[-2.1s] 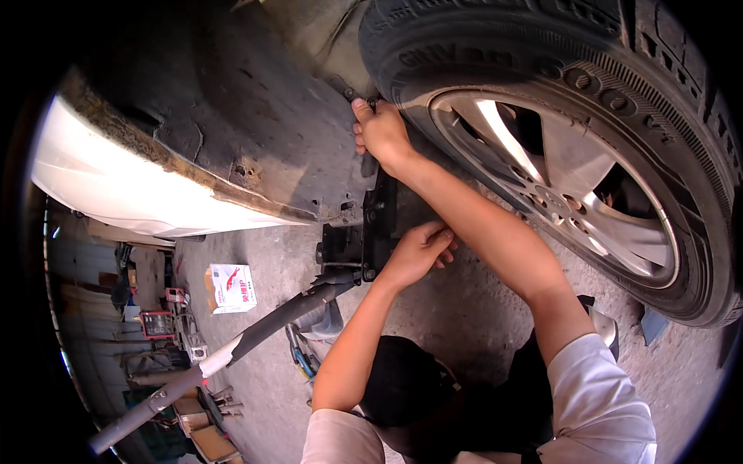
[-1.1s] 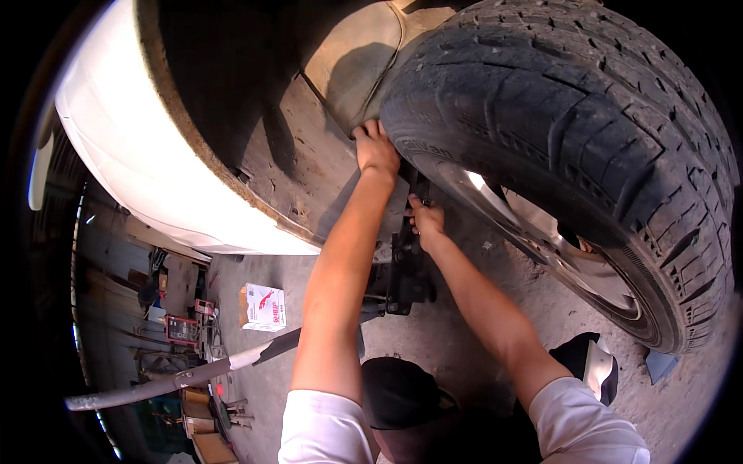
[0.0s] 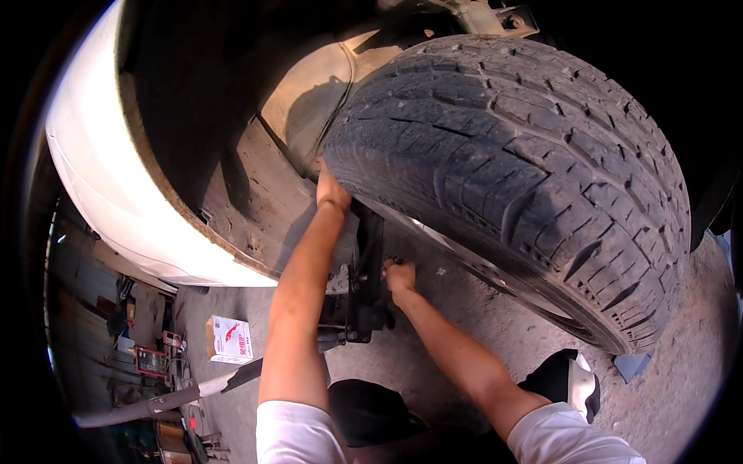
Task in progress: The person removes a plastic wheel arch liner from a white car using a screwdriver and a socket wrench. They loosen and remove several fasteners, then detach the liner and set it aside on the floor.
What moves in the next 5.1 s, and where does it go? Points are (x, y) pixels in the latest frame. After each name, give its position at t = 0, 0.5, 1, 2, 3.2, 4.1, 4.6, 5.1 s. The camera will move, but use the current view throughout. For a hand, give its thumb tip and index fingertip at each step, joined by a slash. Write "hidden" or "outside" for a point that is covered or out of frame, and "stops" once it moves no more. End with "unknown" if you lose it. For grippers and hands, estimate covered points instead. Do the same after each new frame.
ratchet socket wrench with black handle: (396, 263) (383, 236) (349, 219) (355, 196) (406, 307) (440, 345) (434, 344) (435, 334)
left hand: (347, 182)/(346, 163) (344, 185)/(339, 166) (362, 292)/(356, 276) (366, 323)/(363, 309) (390, 284)/(405, 290) (425, 324)/(425, 336) (424, 332)/(424, 337) (412, 314)/(418, 323)
right hand: (385, 261)/(385, 267) (373, 235)/(377, 241) (335, 214)/(344, 220) (337, 195)/(351, 203) (397, 305)/(407, 300) (432, 329)/(425, 331) (430, 336)/(427, 337) (432, 316)/(427, 313)

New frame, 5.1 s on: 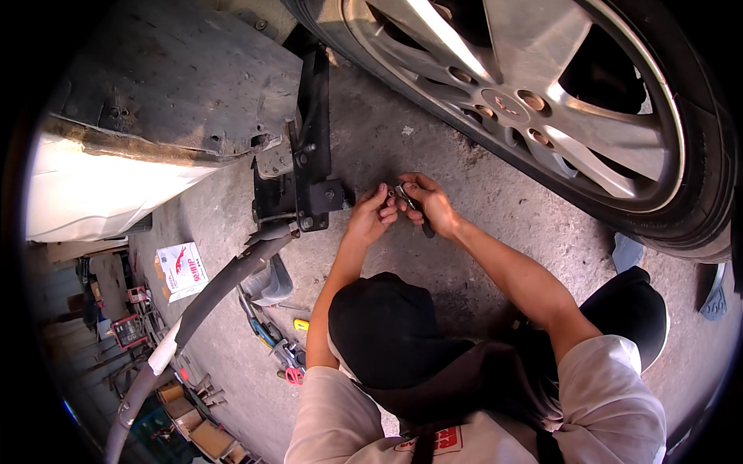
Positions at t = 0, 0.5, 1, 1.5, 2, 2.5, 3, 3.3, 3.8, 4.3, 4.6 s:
ratchet socket wrench with black handle: (413, 208) (399, 200) (389, 199) (314, 60) (298, 44) (292, 46) (301, 43) (301, 44) (298, 60) (295, 78) (316, 56)
left hand: (381, 184)/(389, 194) (381, 187)/(395, 191) (361, 170)/(367, 169) (395, 248)/(382, 215) (401, 287)/(392, 267) (409, 278)/(400, 259) (409, 269)/(400, 250) (365, 174)/(351, 149) (285, 36)/(277, 32) stops
right hand: (408, 184)/(399, 181) (394, 200)/(394, 189) (381, 188)/(383, 202) (309, 76)/(321, 75) (296, 56)/(310, 59) (289, 59)/(304, 61) (302, 58)/(308, 40) (307, 60)/(313, 38) (314, 77)/(311, 44) (288, 83)/(298, 76) (316, 56)/(316, 63)

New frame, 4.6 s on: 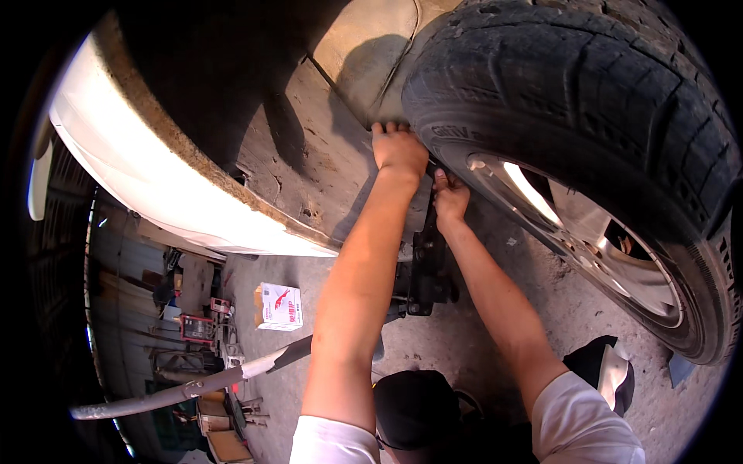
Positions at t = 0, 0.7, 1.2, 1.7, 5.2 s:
ratchet socket wrench with black handle: (437, 169) (446, 234) hidden hidden hidden
right hand: (436, 167)/(436, 172) (440, 229)/(434, 231) (476, 276)/(471, 275) (486, 269)/(481, 271) (483, 280)/(479, 281)

